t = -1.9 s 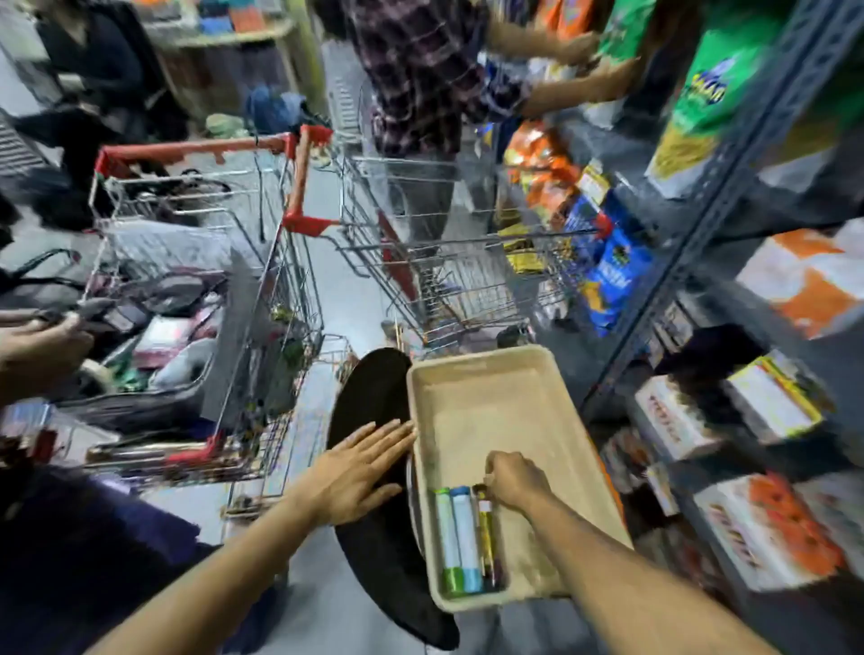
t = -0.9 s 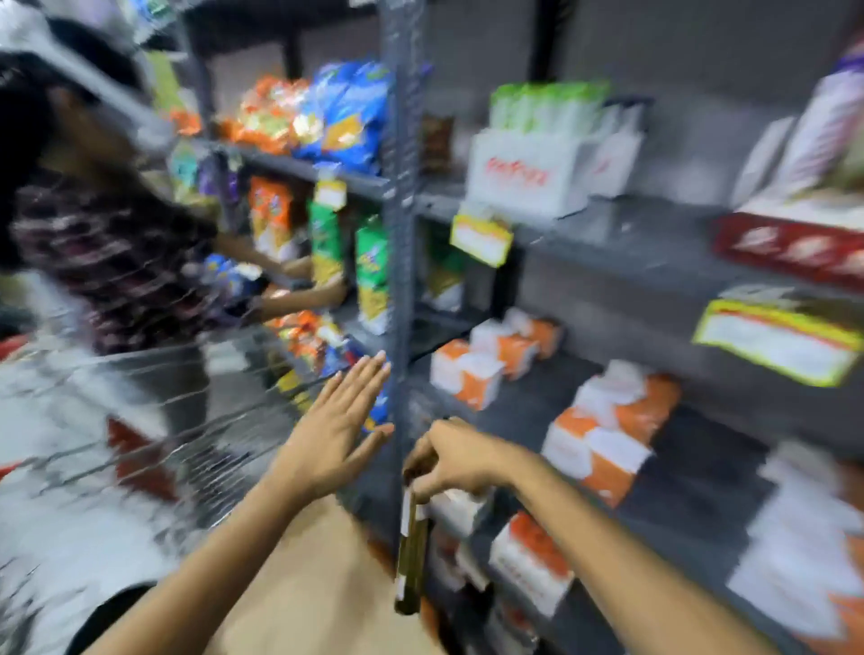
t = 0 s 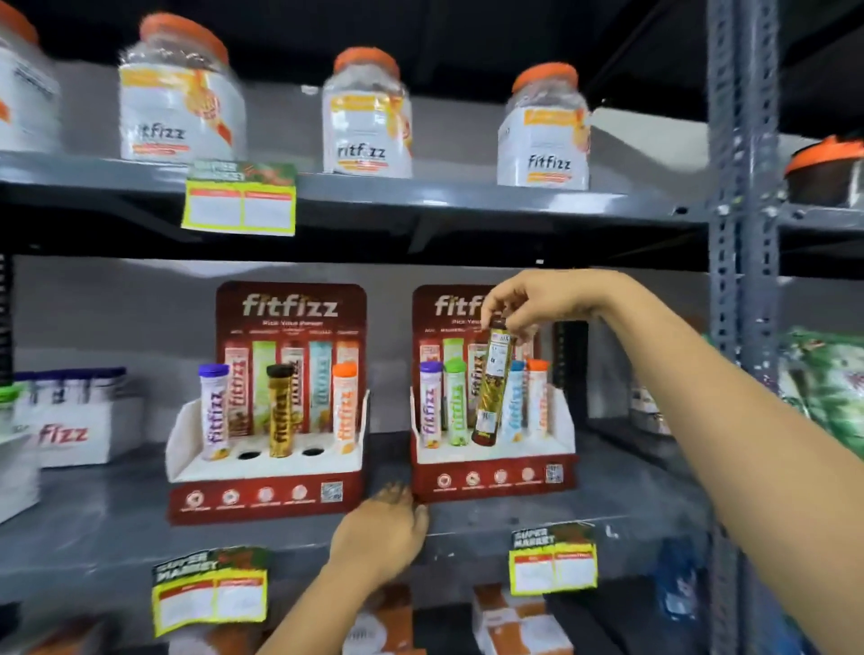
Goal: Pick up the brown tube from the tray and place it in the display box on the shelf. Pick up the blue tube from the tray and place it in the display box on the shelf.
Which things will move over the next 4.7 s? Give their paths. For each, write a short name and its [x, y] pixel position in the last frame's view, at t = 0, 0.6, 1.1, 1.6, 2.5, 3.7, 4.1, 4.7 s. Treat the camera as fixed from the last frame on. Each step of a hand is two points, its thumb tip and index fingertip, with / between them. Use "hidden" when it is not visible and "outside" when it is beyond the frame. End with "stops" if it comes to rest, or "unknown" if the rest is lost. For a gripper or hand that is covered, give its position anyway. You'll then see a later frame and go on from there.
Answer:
brown tube: [491, 382] [502, 371] [492, 386] [487, 398] [488, 403] hidden hidden hidden
left hand: [421, 502]/[408, 485] [422, 502]/[410, 478] [460, 527]/[411, 478] [435, 500]/[413, 478] [421, 499]/[412, 476] unknown
right hand: [506, 330]/[485, 330] [496, 327]/[481, 322] [487, 346]/[472, 334] [478, 356]/[467, 344] [477, 377]/[468, 363] unknown

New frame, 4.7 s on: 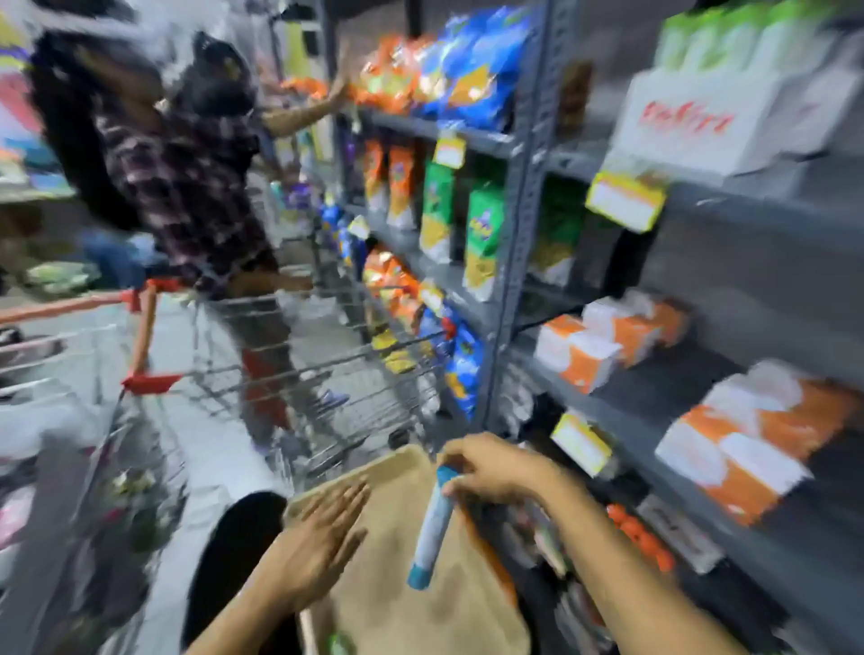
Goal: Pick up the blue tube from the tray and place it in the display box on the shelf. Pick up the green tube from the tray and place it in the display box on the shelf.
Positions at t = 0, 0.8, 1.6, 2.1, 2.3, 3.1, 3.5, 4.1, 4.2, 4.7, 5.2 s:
blue tube: [432, 528] hidden outside outside stops
green tube: [337, 644] [337, 644] [337, 644] [337, 644] [337, 644] [337, 644] [328, 654] [374, 558] [408, 508] outside outside
left hand: [365, 530]/[370, 485] outside outside outside [725, 305]/[729, 256] outside outside [299, 599]/[288, 612] [342, 533]/[336, 539] [728, 252]/[723, 227] outside

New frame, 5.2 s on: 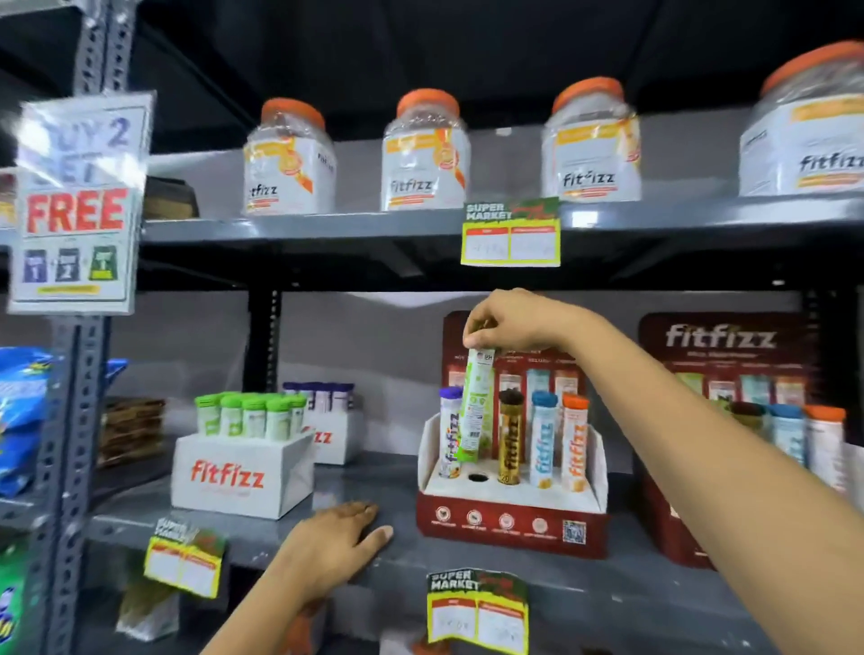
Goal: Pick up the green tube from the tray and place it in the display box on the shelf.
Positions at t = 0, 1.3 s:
green tube: [474, 401] [480, 425]
right hand: [463, 343]/[465, 345] [488, 380]/[466, 376]

